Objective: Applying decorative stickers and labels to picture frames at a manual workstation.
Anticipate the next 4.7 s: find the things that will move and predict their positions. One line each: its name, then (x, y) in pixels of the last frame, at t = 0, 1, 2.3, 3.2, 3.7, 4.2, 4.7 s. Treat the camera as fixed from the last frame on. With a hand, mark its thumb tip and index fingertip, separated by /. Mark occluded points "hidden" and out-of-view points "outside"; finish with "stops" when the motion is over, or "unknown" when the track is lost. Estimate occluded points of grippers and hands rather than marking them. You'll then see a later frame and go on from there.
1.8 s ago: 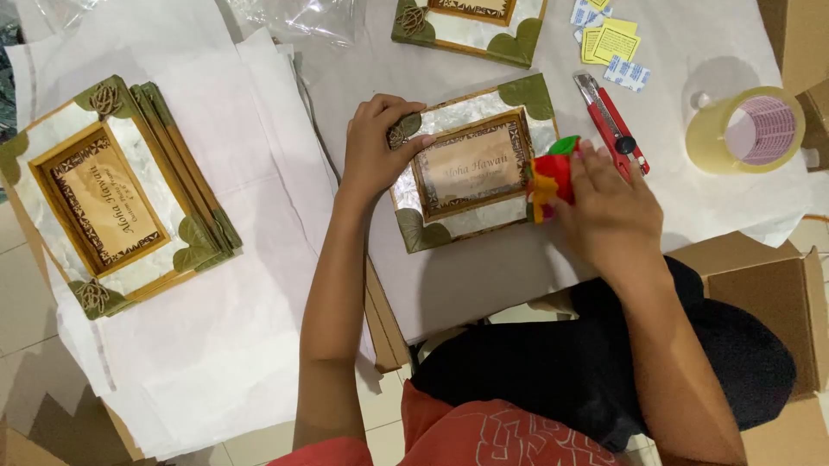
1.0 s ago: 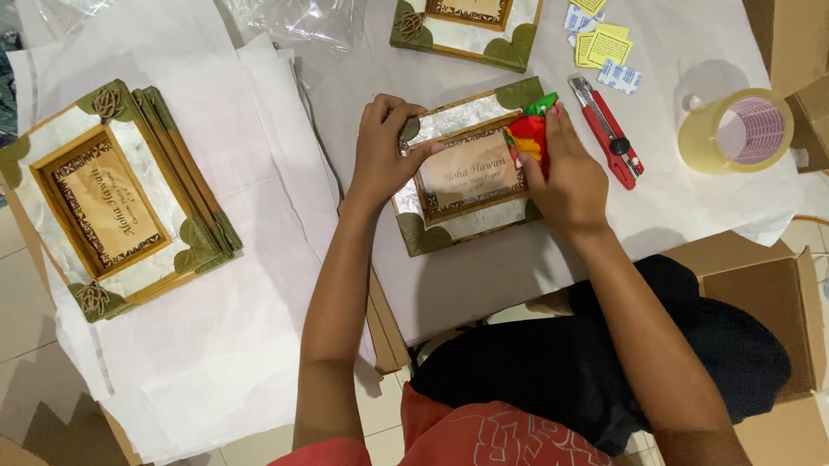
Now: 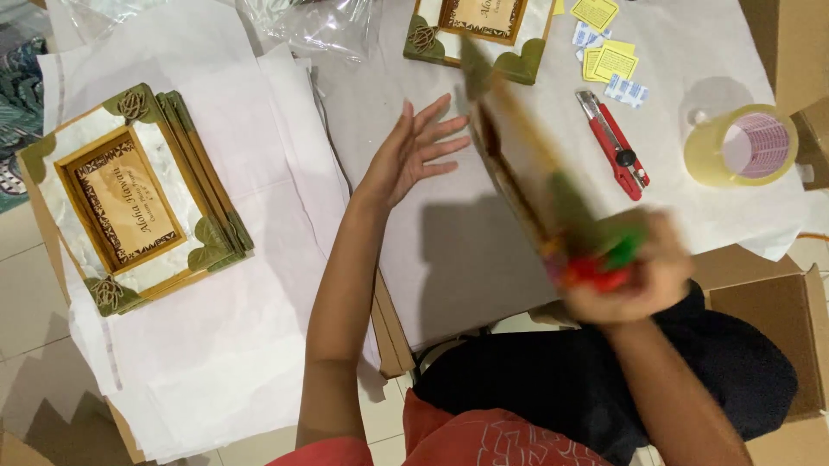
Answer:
picture frame with green corners and tan back: (528, 162) (467, 192) (467, 197) (469, 204) (472, 204) (483, 209) (483, 210)
small multicolored cloth: (597, 263) (497, 184) (473, 195) (524, 136) (457, 183) (513, 141) (451, 185)
left hand: (406, 105)/(449, 97) (413, 108)/(425, 112) (416, 115)/(423, 108) (419, 119)/(437, 111) (421, 112)/(438, 109) (431, 123)/(446, 111) (434, 130)/(449, 120)
right hand: (559, 256)/(619, 253) (491, 185)/(497, 152) (435, 243)/(434, 190) (486, 177)/(498, 127) (441, 233)/(431, 184) (479, 184)/(490, 131) (436, 236)/(429, 193)

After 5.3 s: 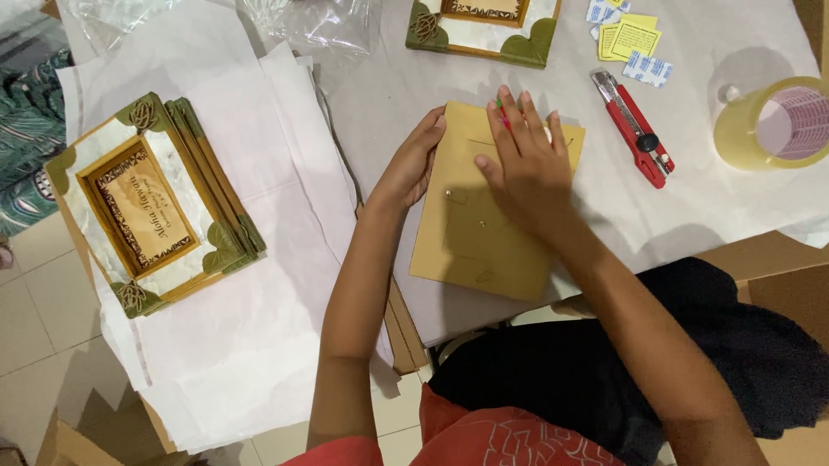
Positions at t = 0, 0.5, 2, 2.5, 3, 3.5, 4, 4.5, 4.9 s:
small multicolored cloth: (510, 116) (459, 152) (473, 142) (498, 125) (447, 181) (475, 151) (528, 117) (506, 208) (533, 177)
left hand: (442, 121)/(456, 105) (418, 101)/(451, 107) (422, 97)/(458, 107) (427, 104)/(455, 114) (426, 100)/(453, 109) (434, 105)/(458, 108) (450, 120)/(459, 106) stops
right hand: (476, 154)/(489, 104) (439, 206)/(430, 158) (447, 185)/(445, 134) (461, 169)/(476, 114) (425, 235)/(423, 188) (454, 195)/(447, 146) (496, 152)/(508, 106) (479, 272)/(475, 218) (501, 245)/(499, 185)

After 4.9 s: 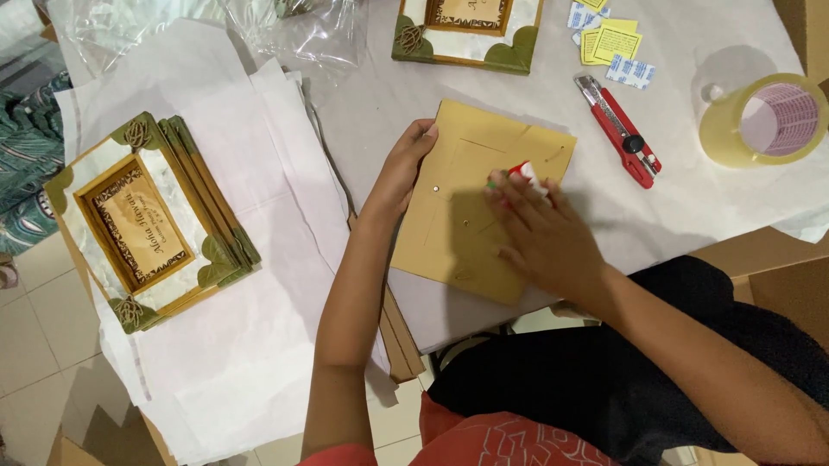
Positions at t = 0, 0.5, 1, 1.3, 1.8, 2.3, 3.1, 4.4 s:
small multicolored cloth: (518, 183) (545, 165) (497, 246) (523, 215) (507, 215) (489, 236) (478, 238) (438, 239)
right hand: (489, 250)/(485, 191) (533, 210)/(510, 173) (496, 255)/(496, 258) (520, 213)/(527, 214) (514, 224)/(514, 219) (497, 247)/(497, 238) (480, 262)/(458, 252) (443, 311)/(427, 252)

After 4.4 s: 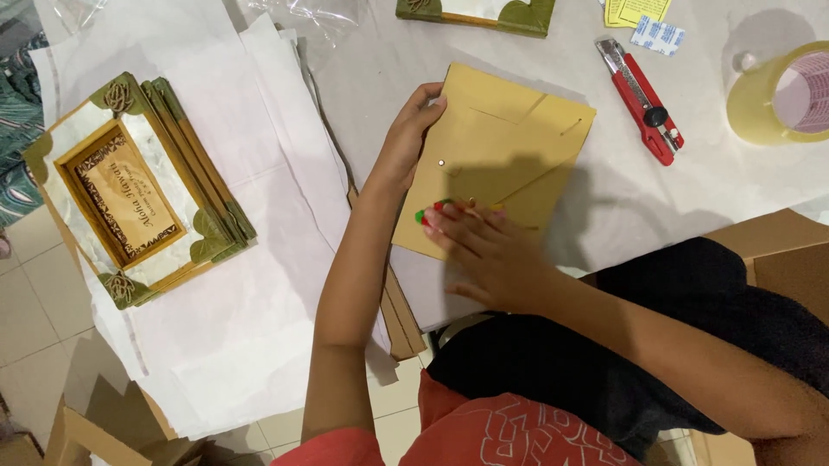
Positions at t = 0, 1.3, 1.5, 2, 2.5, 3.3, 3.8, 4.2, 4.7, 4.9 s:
small multicolored cloth: (440, 214) (419, 220) (417, 230) (459, 175) (505, 165) (501, 255) (450, 243) (486, 261) (462, 264) (452, 251)
right hand: (443, 289)/(428, 228) (423, 283)/(402, 235) (426, 291)/(400, 249) (463, 227)/(443, 186) (505, 171)/(514, 176) (510, 260)/(504, 258) (457, 238)/(464, 247) (505, 256)/(503, 255) (473, 271)/(469, 267) (464, 252)/(456, 248)

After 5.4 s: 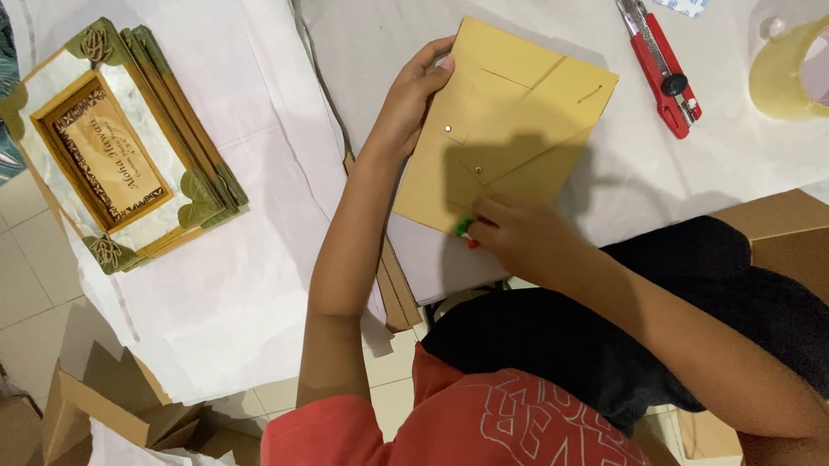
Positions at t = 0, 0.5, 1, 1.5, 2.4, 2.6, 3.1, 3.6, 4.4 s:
picture frame with green corners and tan back: (504, 136) (503, 135) (504, 135) (504, 136) (504, 141) (504, 144) (506, 142) (513, 171) (506, 193)
small multicolored cloth: (468, 233) (521, 260) (466, 230) (418, 226) (431, 217) (450, 181) (444, 190) (465, 191) (464, 192)
left hand: (453, 59)/(466, 42) (455, 57)/(465, 40) (455, 58)/(469, 43) (453, 59)/(466, 42) (456, 59)/(469, 45) (458, 59)/(470, 44) (458, 56)/(473, 42) (476, 97)/(479, 67) (477, 199)/(481, 173)
right hand: (498, 232)/(481, 235) (553, 251)/(536, 261) (474, 222)/(473, 226) (444, 228)/(418, 220) (448, 268)/(432, 229) (459, 237)/(446, 196) (452, 262)/(443, 205) (461, 255)/(458, 205) (546, 232)/(526, 191)

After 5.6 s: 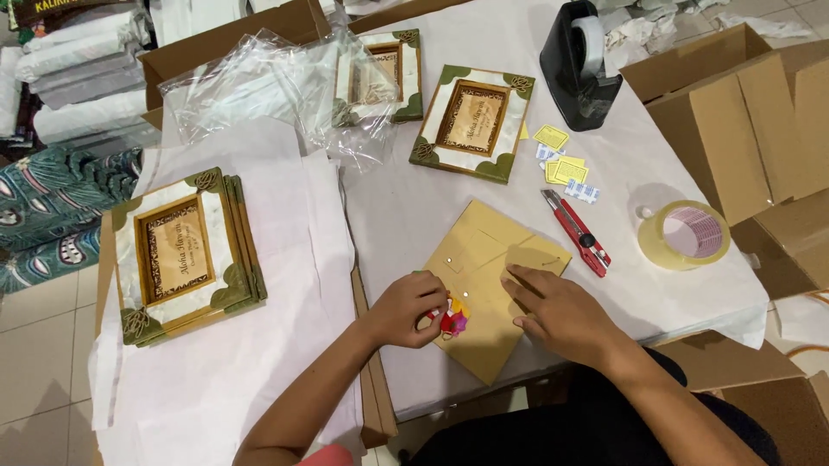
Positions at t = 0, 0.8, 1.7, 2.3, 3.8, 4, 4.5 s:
small multicolored cloth: (448, 317) (456, 306) (456, 306) (457, 287) (474, 296) (472, 286) (465, 272)
left hand: (442, 318)/(442, 315) (443, 303)/(449, 302) (445, 311)/(451, 307) (445, 291)/(449, 287) (457, 307)/(471, 296) (456, 303)/(469, 280) (454, 304)/(464, 267)
right hand: (515, 318)/(504, 287) (516, 325)/(501, 285) (518, 327)/(503, 285) (520, 328)/(503, 286) (531, 307)/(527, 265) stops

